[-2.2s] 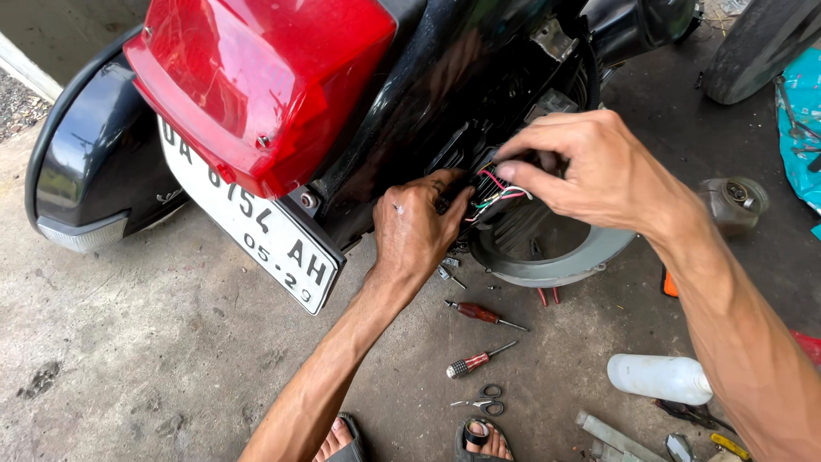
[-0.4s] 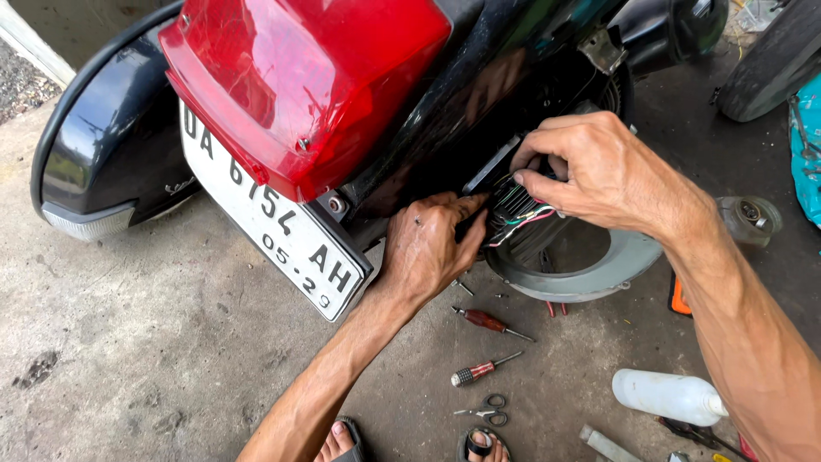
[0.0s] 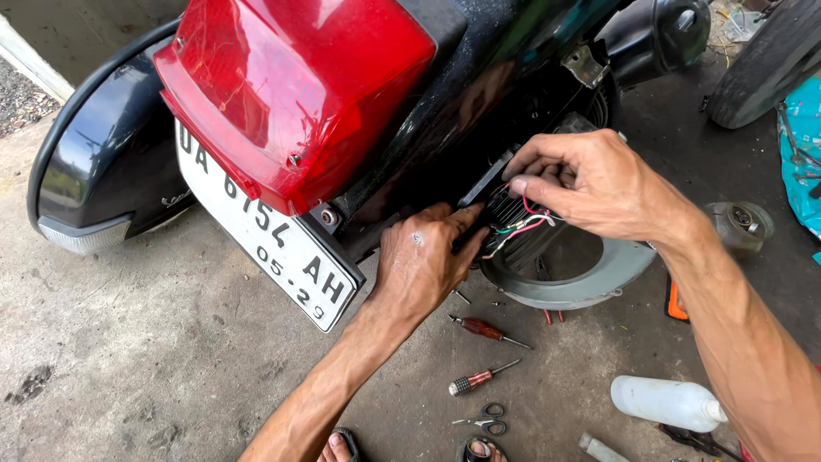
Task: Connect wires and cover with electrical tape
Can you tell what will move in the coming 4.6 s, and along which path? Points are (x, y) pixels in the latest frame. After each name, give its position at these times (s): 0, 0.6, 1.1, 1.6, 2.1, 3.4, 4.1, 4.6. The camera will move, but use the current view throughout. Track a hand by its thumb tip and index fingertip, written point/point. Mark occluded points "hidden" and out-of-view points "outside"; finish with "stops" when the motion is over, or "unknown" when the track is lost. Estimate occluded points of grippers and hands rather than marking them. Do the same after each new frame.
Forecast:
left hand: (483, 234)/(482, 207) (483, 224)/(477, 201) (480, 215)/(466, 222) (483, 223)/(474, 225) (480, 227)/(481, 205) (478, 204)/(481, 190) (487, 201)/(486, 188) (473, 212)/(473, 192)
right hand: (511, 187)/(507, 188) (538, 188)/(517, 177) (504, 185)/(510, 181) (514, 181)/(510, 176) (522, 184)/(524, 184) (501, 188)/(506, 187) (524, 172)/(519, 168) (570, 217)/(562, 201)

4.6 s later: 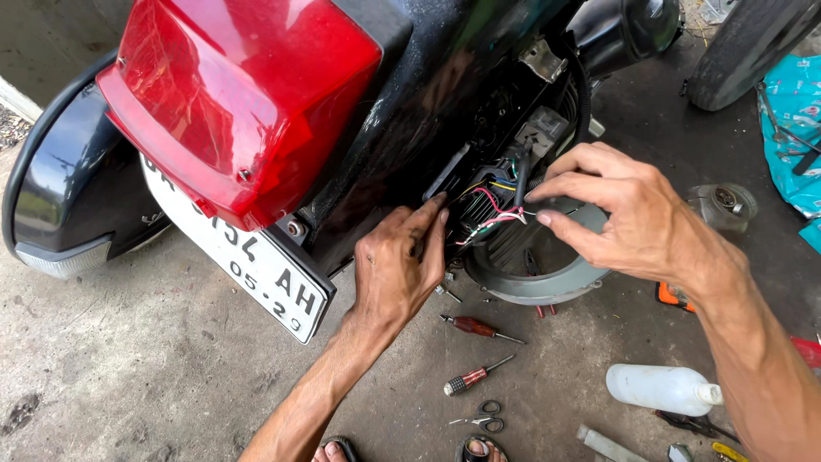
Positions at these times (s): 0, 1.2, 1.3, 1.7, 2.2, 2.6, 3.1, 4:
bundle of colored wires: (493, 212) (498, 218) (495, 221) (504, 227) (503, 225) (495, 228) stops
left hand: (445, 216)/(444, 195) (456, 243)/(463, 206) (460, 245)/(464, 206) (478, 249)/(479, 233) (457, 233)/(465, 229) (462, 233)/(462, 223) (465, 226)/(459, 222) (465, 224)/(453, 220)
right hand: (541, 215)/(533, 199) (517, 229)/(515, 219) (519, 231)/(518, 224) (529, 229)/(524, 234) (531, 227)/(529, 231) (515, 231)/(500, 227) (519, 228)/(515, 226) (514, 224)/(487, 213)

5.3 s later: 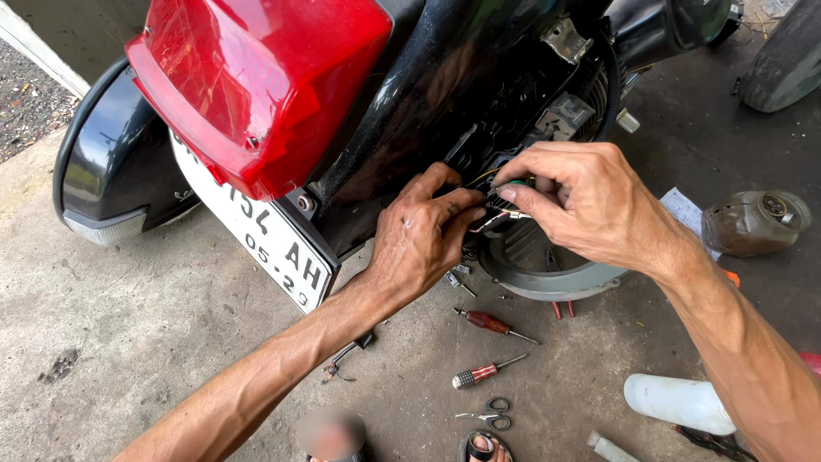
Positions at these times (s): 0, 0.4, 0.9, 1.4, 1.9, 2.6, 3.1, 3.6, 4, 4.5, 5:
left hand: (479, 206)/(481, 200) (469, 197)/(475, 193) (469, 198)/(473, 195) (467, 197)/(471, 195) (472, 197)/(473, 193) (470, 194)/(474, 197) (477, 201)/(480, 190) (487, 217)/(488, 192) (465, 312)/(464, 300) (470, 443)/(469, 432) outside/(487, 445)
right hand: (503, 191)/(499, 182) (505, 186)/(495, 181) (492, 191)/(492, 187) (497, 191)/(498, 191) (497, 188)/(495, 188) (491, 186)/(492, 186) (498, 191)/(494, 189) (548, 193)/(552, 177) (548, 356)/(547, 347) (506, 415)/(504, 402) (505, 418)/(501, 402)

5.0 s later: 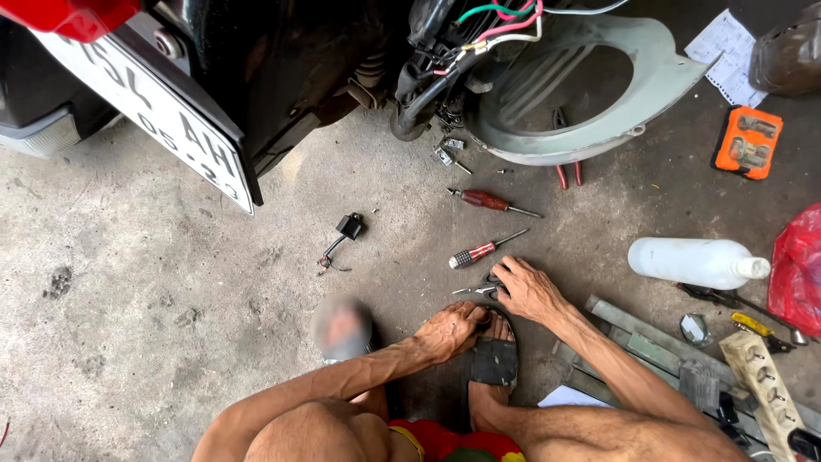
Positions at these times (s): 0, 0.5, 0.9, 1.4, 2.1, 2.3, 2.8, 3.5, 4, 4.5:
small black-handled scissors: (485, 287) (492, 289) (492, 286) (505, 298) (513, 296) (505, 297) (475, 302) (514, 291) (491, 309) (482, 254)
strip of black electrical tape: hidden hidden hidden hidden hidden hidden hidden (457, 314) (459, 311) (443, 263)
left hand: (475, 336)/(483, 318) (465, 322)/(473, 285) (459, 322)/(469, 285) (469, 316)/(467, 286) (474, 318)/(474, 289) (467, 323)/(468, 301) (454, 318)/(451, 298) (442, 312)/(436, 290) (442, 310)/(438, 287) (424, 287)/(429, 277)
right hand: (501, 292)/(497, 277) (503, 302)/(509, 291) (497, 311)/(500, 300) (508, 313)/(512, 299) (522, 310)/(525, 297) (505, 330)/(506, 300) (477, 333)/(482, 292) (513, 321)/(521, 290) (515, 319)/(499, 289) (504, 268)/(508, 269)

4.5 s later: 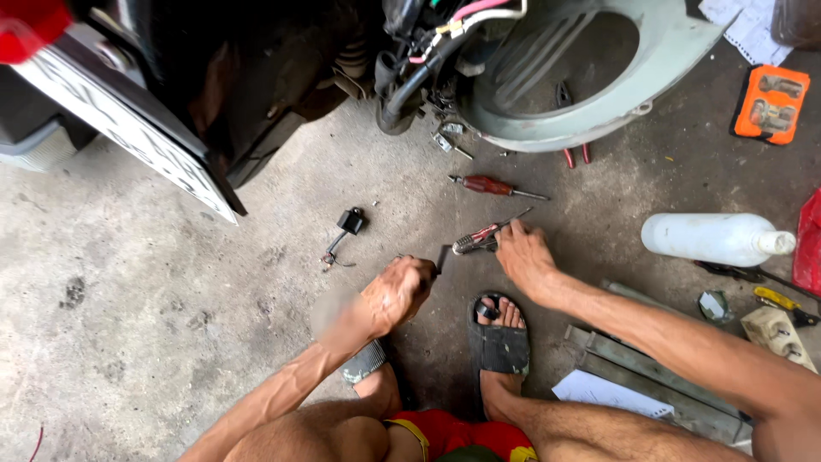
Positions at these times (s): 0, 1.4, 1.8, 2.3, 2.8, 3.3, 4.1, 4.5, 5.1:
bundle of colored wires: (464, 15) (464, 15) (457, 17) (477, 19) (471, 12) outside outside (459, 6) (466, 3)
strip of black electrical tape: (443, 258) (375, 92) outside (444, 42) (412, 27) (392, 16) (385, 13) (388, 23) (368, 1)
left hand: (424, 283)/(429, 274) (380, 148)/(366, 112) (349, 33)/(344, 2) (403, 51)/(374, 9) (395, 33)/outside (379, 20)/outside (378, 18)/outside (373, 25)/outside (357, 7)/outside
right hand: (508, 257)/(513, 257) (511, 163)/(508, 160) (448, 1)/(469, 20) (464, 46)/(469, 55) (432, 25)/(436, 25) (415, 3)/(419, 0) (410, 9)/(406, 7) (415, 28)/(408, 22) outside

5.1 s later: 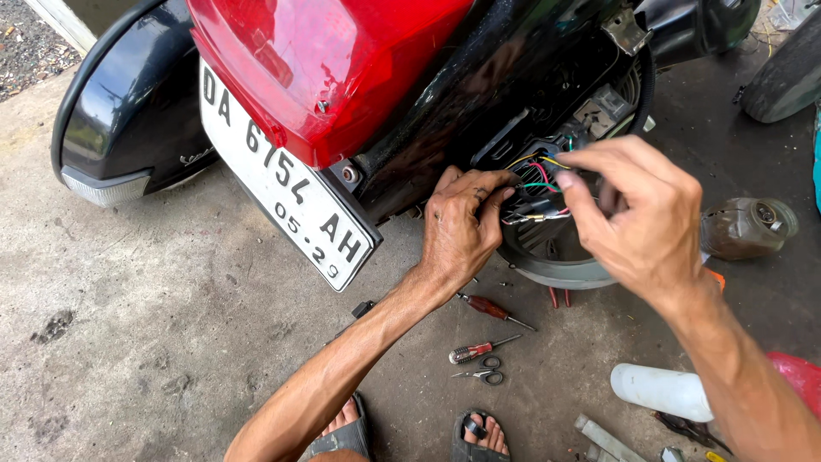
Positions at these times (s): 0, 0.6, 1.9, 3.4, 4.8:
strip of black electrical tape: (514, 185) (513, 183) (511, 177) (531, 193) (531, 184)
left hand: (506, 185)/(517, 184) (504, 184)/(513, 181) (506, 187)/(509, 169) (522, 204)/(523, 193) (526, 193)/(526, 185)
right hand: (565, 174)/(559, 166) (524, 191)/(525, 178) (533, 184)/(523, 185) (552, 182)/(534, 188) (540, 187)/(541, 184)

